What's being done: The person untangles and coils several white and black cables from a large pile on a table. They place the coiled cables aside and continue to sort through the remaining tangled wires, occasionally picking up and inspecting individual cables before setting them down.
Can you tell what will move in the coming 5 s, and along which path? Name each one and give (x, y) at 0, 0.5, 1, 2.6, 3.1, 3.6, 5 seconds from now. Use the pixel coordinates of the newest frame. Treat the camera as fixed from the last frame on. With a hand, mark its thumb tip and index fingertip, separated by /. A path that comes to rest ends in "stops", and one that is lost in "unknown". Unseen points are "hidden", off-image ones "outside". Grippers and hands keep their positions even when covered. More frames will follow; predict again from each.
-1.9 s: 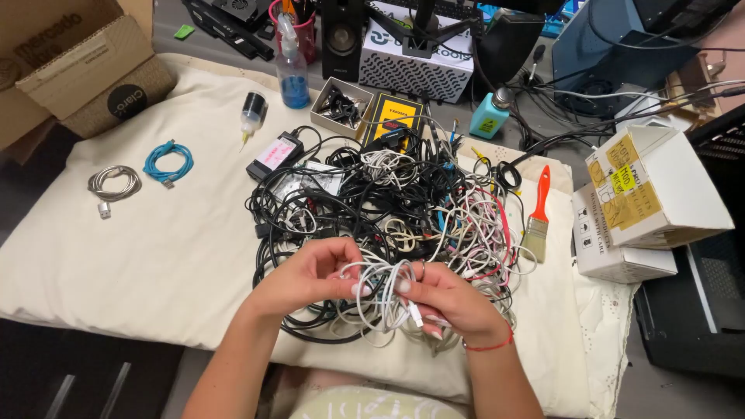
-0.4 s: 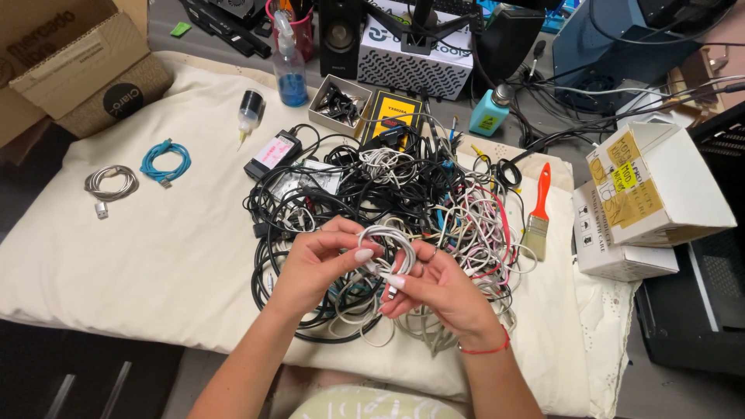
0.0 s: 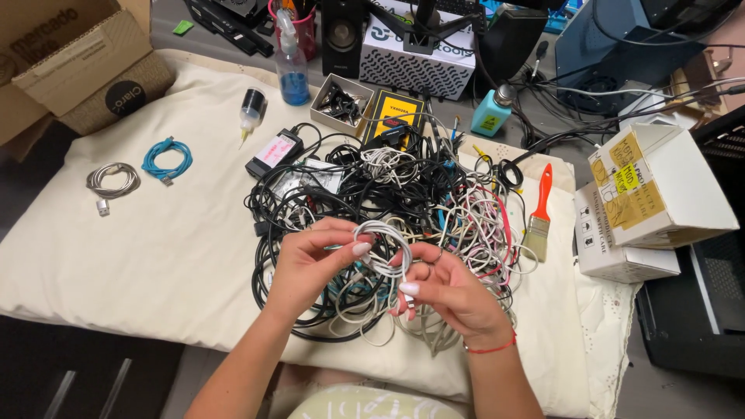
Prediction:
light grey-white USB cable: (383, 249) (377, 254) (372, 257) (133, 216) (117, 215) (100, 157) (126, 152)
left hand: (367, 251)/(366, 239) (364, 250)/(352, 220) (355, 257)/(350, 249) (137, 227)/(132, 228) (119, 224)/(114, 228) (104, 173)/(103, 172) (330, 263)/(329, 259)

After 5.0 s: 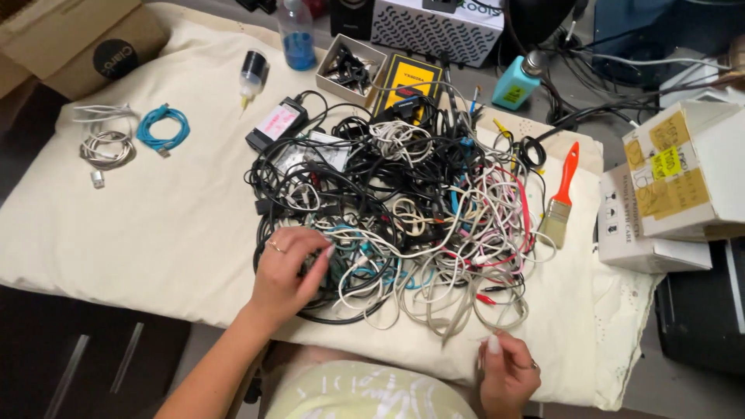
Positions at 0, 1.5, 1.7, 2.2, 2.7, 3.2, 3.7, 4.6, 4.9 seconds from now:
off-white USB cable: (363, 265) (253, 201) (404, 166) (331, 234) (343, 175) (426, 175) (416, 196) (399, 257) (417, 274)
left hand: (328, 252)/(327, 248) (127, 215)/(210, 159) (336, 259)/(425, 164) (100, 137)/(158, 168) outside/(17, 58) (303, 184)/(346, 167) (363, 271)/(415, 220) (408, 276)/(436, 237) (408, 287)/(435, 287)
right hand: (493, 343)/(489, 342) (500, 322)/(490, 326) (480, 295)/(501, 270) (562, 297)/(545, 287) (653, 325)/(633, 335) (575, 258)/(575, 251) (519, 262)/(510, 246) (419, 332)/(415, 327) (485, 300)/(468, 302)

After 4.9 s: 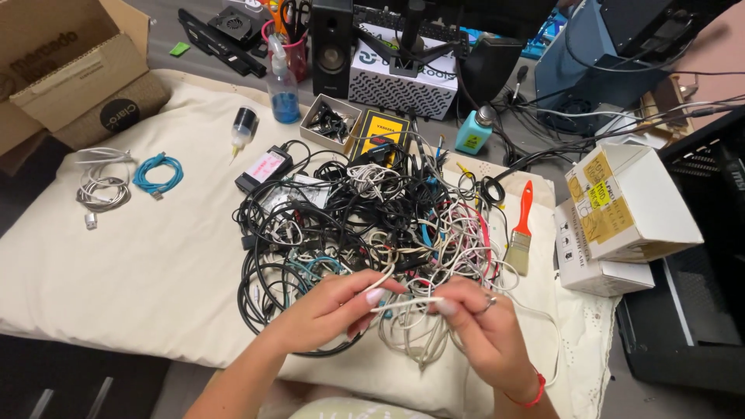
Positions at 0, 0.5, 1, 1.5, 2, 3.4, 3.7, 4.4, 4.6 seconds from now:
off-white USB cable: (393, 297) (352, 259) (349, 258) (365, 268) (400, 311) (379, 305) (371, 293) (374, 292) (377, 303)
left hand: (377, 292)/(403, 294) (328, 266)/(368, 271) (325, 254)/(354, 254) (380, 288)/(365, 297) (368, 328)/(390, 342) (366, 310)/(366, 330) (360, 300)/(362, 324) (354, 293)/(371, 313) (358, 331)/(374, 310)
right hand: (443, 300)/(430, 304) (398, 265)/(391, 247) (349, 310)/(367, 320) (372, 330)/(375, 320) (434, 288)/(438, 286) (389, 300)/(402, 302) (388, 289)/(379, 305) (397, 275)/(396, 295) (392, 282)/(394, 305)

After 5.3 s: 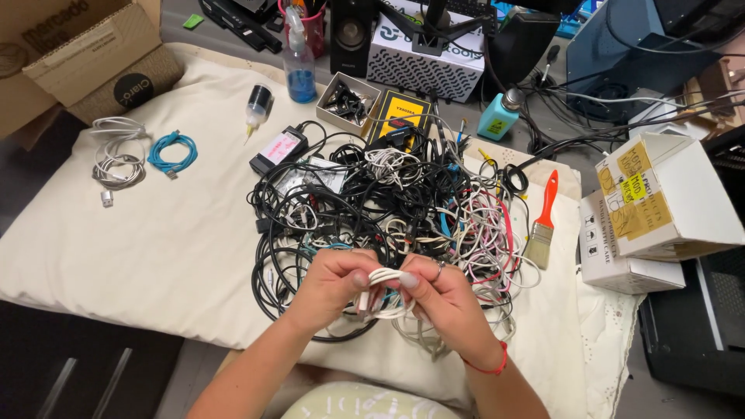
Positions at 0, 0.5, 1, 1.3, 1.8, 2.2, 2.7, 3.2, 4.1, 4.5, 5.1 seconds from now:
off-white USB cable: (388, 291) (389, 283) (391, 277) (371, 255) (343, 242) (365, 239) (396, 282) (372, 262) (367, 250) (364, 247) (371, 250)
left hand: (364, 281)/(394, 283) (383, 280)/(384, 272) (374, 276)/(381, 268) (354, 262)/(356, 273) (340, 247)/(361, 241) (370, 264)/(380, 241) (387, 285)/(399, 303) (342, 251)/(348, 285) (355, 243)/(359, 271) (349, 242)/(350, 265) (333, 223)/(341, 254)
right hand: (407, 273)/(394, 295) (403, 271)/(409, 297) (418, 285)/(411, 267) (470, 250)/(471, 252) (370, 301)/(373, 294) (373, 320)/(372, 307) (415, 276)/(430, 276) (424, 242)/(417, 240) (371, 280)/(374, 248) (380, 286)/(377, 248) (398, 259)/(390, 237)

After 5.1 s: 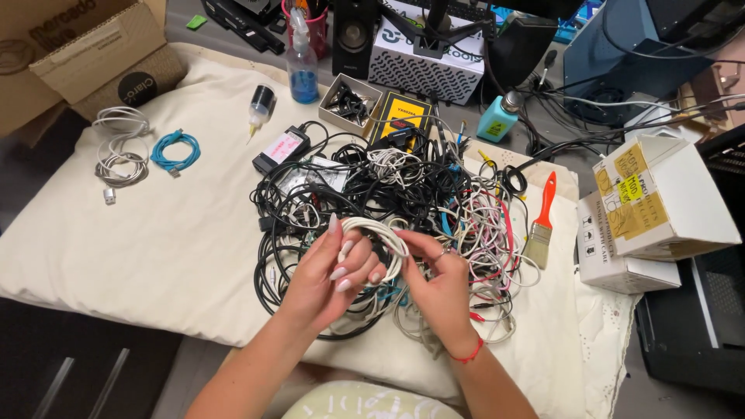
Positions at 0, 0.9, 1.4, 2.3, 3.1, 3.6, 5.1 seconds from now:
off-white USB cable: (375, 247) (385, 253) (392, 254) (381, 254) (380, 259) (301, 203) (158, 198)
left hand: (338, 219)/(346, 250) (355, 238)/(372, 256) (360, 235)/(363, 264) (357, 234)/(365, 256) (369, 236)/(368, 263) (281, 214)/(290, 204) (102, 161)/(101, 161)
right hand: (401, 256)/(393, 234) (405, 265)/(406, 259) (414, 262)/(403, 248) (378, 285)/(379, 282) (416, 269)/(401, 251) (385, 305)/(374, 293) unknown

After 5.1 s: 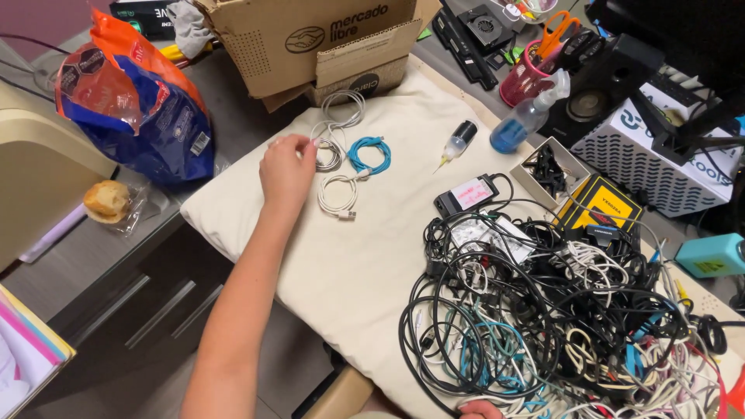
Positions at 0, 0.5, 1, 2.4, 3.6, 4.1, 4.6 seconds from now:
light grey-white USB cable: (342, 109) (341, 109) (389, 149) (566, 342) (540, 353) (533, 360) (531, 353)
left hand: (312, 145)/(307, 143) (326, 126)/(315, 110) (356, 138)/(366, 137) (542, 363)/(529, 343) (502, 351)/(517, 339) (501, 365)/(504, 328) (493, 348)/(488, 327)

